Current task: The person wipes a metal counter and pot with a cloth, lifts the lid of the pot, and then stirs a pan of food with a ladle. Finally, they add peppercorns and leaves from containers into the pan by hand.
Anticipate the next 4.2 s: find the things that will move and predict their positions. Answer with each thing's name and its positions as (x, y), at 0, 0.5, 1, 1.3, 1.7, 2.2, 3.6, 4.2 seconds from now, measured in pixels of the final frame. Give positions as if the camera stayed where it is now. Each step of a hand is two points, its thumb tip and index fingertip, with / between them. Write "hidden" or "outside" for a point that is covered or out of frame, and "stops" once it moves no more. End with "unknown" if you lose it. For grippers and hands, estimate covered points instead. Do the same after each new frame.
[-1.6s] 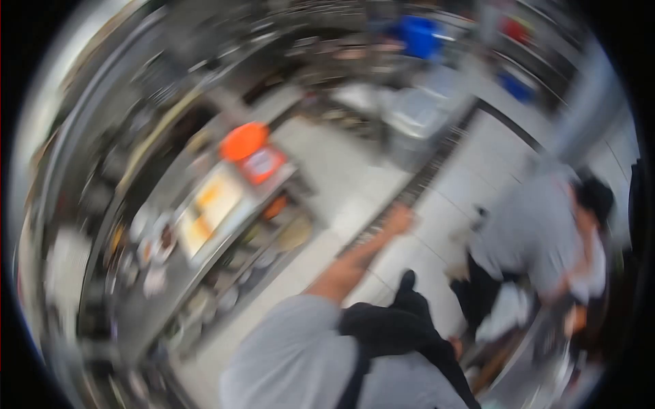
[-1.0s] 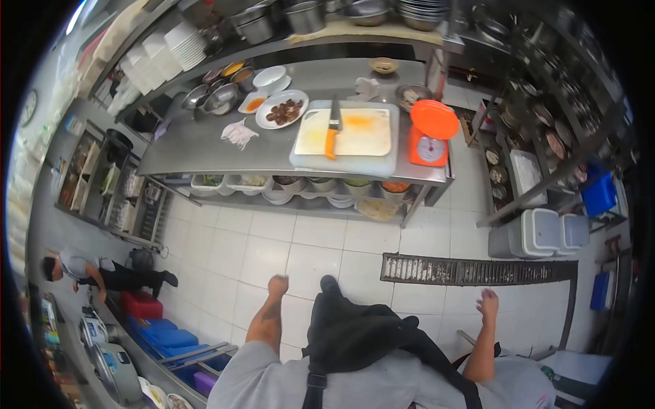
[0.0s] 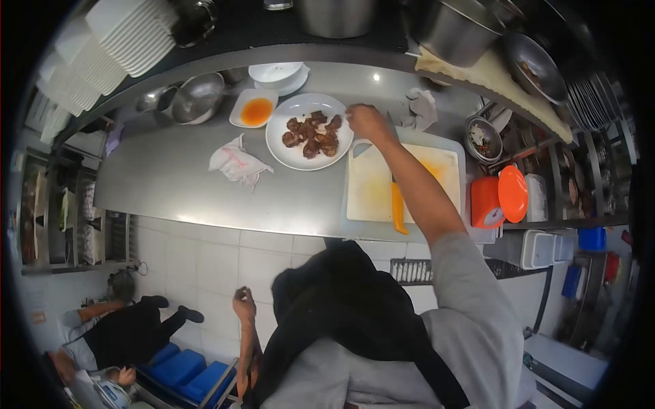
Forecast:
piece of browned meat: (317, 118) (317, 118) (322, 117) (325, 105) (307, 123) (309, 132) (347, 127) (323, 130)
left hand: (247, 287)/(245, 285) (262, 173)/(264, 169) (319, 110)/(323, 105) (321, 106)/(321, 100) (300, 122)/(303, 118) (294, 132)/(299, 129) (341, 124)/(341, 119) (326, 134)/(330, 129)
right hand: (346, 117)/(348, 109) (344, 117)/(348, 115) (340, 134)/(349, 124) (346, 135)/(353, 126) (307, 129)/(316, 116) (324, 129)/(326, 126) (348, 129)/(357, 122) (331, 135)/(341, 126)

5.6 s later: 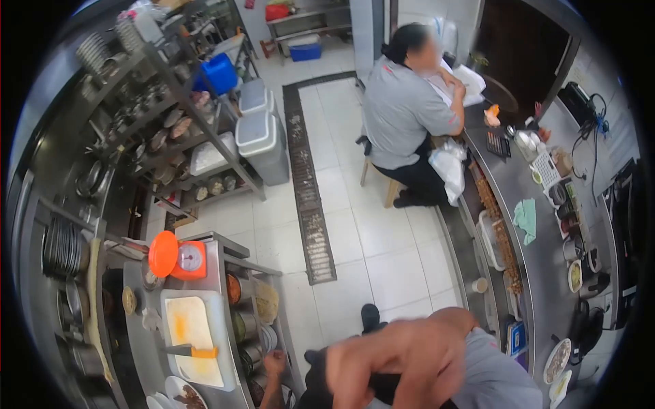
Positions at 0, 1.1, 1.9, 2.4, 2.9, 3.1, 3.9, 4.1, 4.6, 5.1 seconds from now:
long off-white cloth towel: hidden hidden hidden hidden hidden hidden (185, 41) (195, 42) (216, 27) (206, 30)
left hand: (281, 350)/(279, 350) (276, 157)/(268, 154) (263, 112)/(257, 118) (272, 37)/(263, 40) (254, 25)/(245, 30) (246, 25)/(239, 30) (200, 31)/(199, 35) (204, 31)/(204, 34) (226, 22)/(224, 24) (220, 27)/(219, 28)
right hand: outside (393, 248)/(401, 248) (313, 70)/(315, 67) (354, 86)/(358, 90) (318, 40)/(321, 41) (297, 21)/(299, 21) (252, 24)/(252, 26) (246, 24)/(245, 26) (216, 17)/(212, 16) (219, 26)/(217, 28)

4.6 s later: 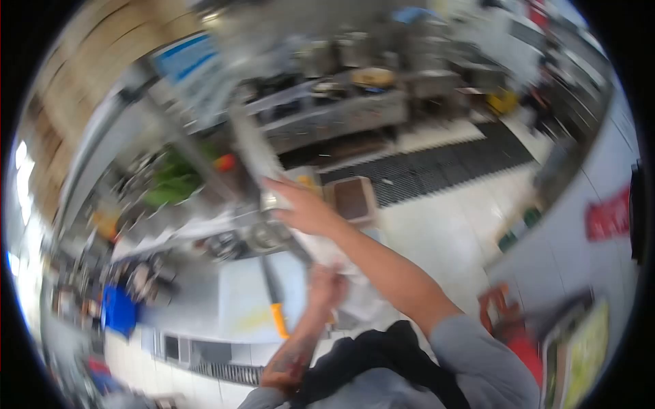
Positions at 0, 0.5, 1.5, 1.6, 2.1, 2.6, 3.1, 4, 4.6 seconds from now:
long metal ladle with wooden handle: (330, 92) (330, 92) (330, 92) (330, 92) (327, 93) (355, 68) (389, 73) (392, 71) (384, 78)
long off-white cloth towel: (302, 220) (299, 182) (285, 166) stops
left hand: (336, 257)/(339, 248) (352, 218)/(360, 214) (368, 159)/(364, 158) (367, 120)/(363, 118) (340, 85)/(341, 91) (372, 70)/(368, 73) (367, 76)/(362, 74) (361, 76)/(358, 74) (361, 76)/(357, 75)
right hand: (284, 206)/(275, 175) (366, 209)/(356, 202) (409, 49)/(405, 40) (401, 43)/(399, 36) (412, 82)/(410, 82) (377, 62)/(376, 67) (400, 71)/(401, 70) (397, 68)/(398, 67) (390, 69)/(389, 72)

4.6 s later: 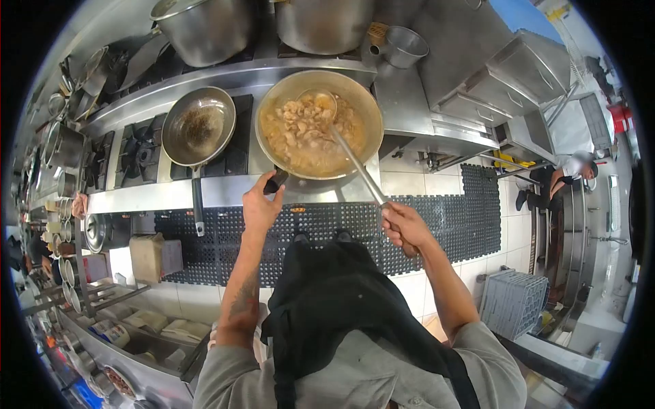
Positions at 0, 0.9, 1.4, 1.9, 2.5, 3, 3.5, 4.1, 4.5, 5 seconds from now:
long metal ladle with wooden handle: (358, 167) (324, 175) (374, 211) (358, 209) (346, 188) (379, 180) (398, 154) (211, 178) (196, 231) (196, 231)
left hand: (282, 184)/(275, 169) (282, 187)/(269, 173) (282, 188)/(269, 174) (283, 187)/(269, 173) (282, 189)/(269, 170) (264, 213)/(246, 196) (292, 294)/(277, 291) (356, 382)/(348, 387) (384, 396)/(382, 398) outside
right hand: (385, 207)/(376, 204) (391, 216)/(378, 195) (426, 278)/(425, 249) (404, 278)/(404, 251) (390, 250)/(390, 224) (392, 241)/(398, 217) (410, 203)/(407, 191) (224, 197)/(223, 208) (297, 379)/(296, 379) outside

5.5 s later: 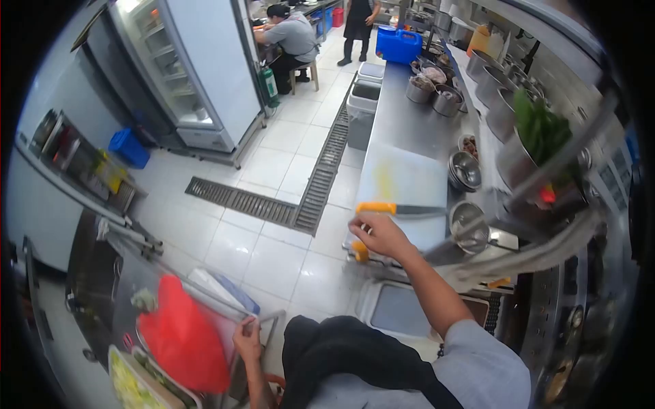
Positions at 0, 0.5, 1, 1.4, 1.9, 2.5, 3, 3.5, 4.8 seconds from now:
left hand: (258, 320)/(251, 315) (247, 107)/(247, 106) (249, 145)/(250, 144) (266, 102)/(263, 105) (339, 33)/(338, 34) (337, 44)/(334, 46) (387, 40)/(386, 41) (413, 49)/(412, 51) unknown
right hand: (355, 232)/(353, 225) (334, 179)/(340, 178) (342, 88)/(347, 93) (342, 104)/(346, 109) (350, 87)/(350, 91) (379, 40)/(382, 43) (419, 49)/(422, 55) (449, 78)/(448, 82) (448, 72)/(447, 74)

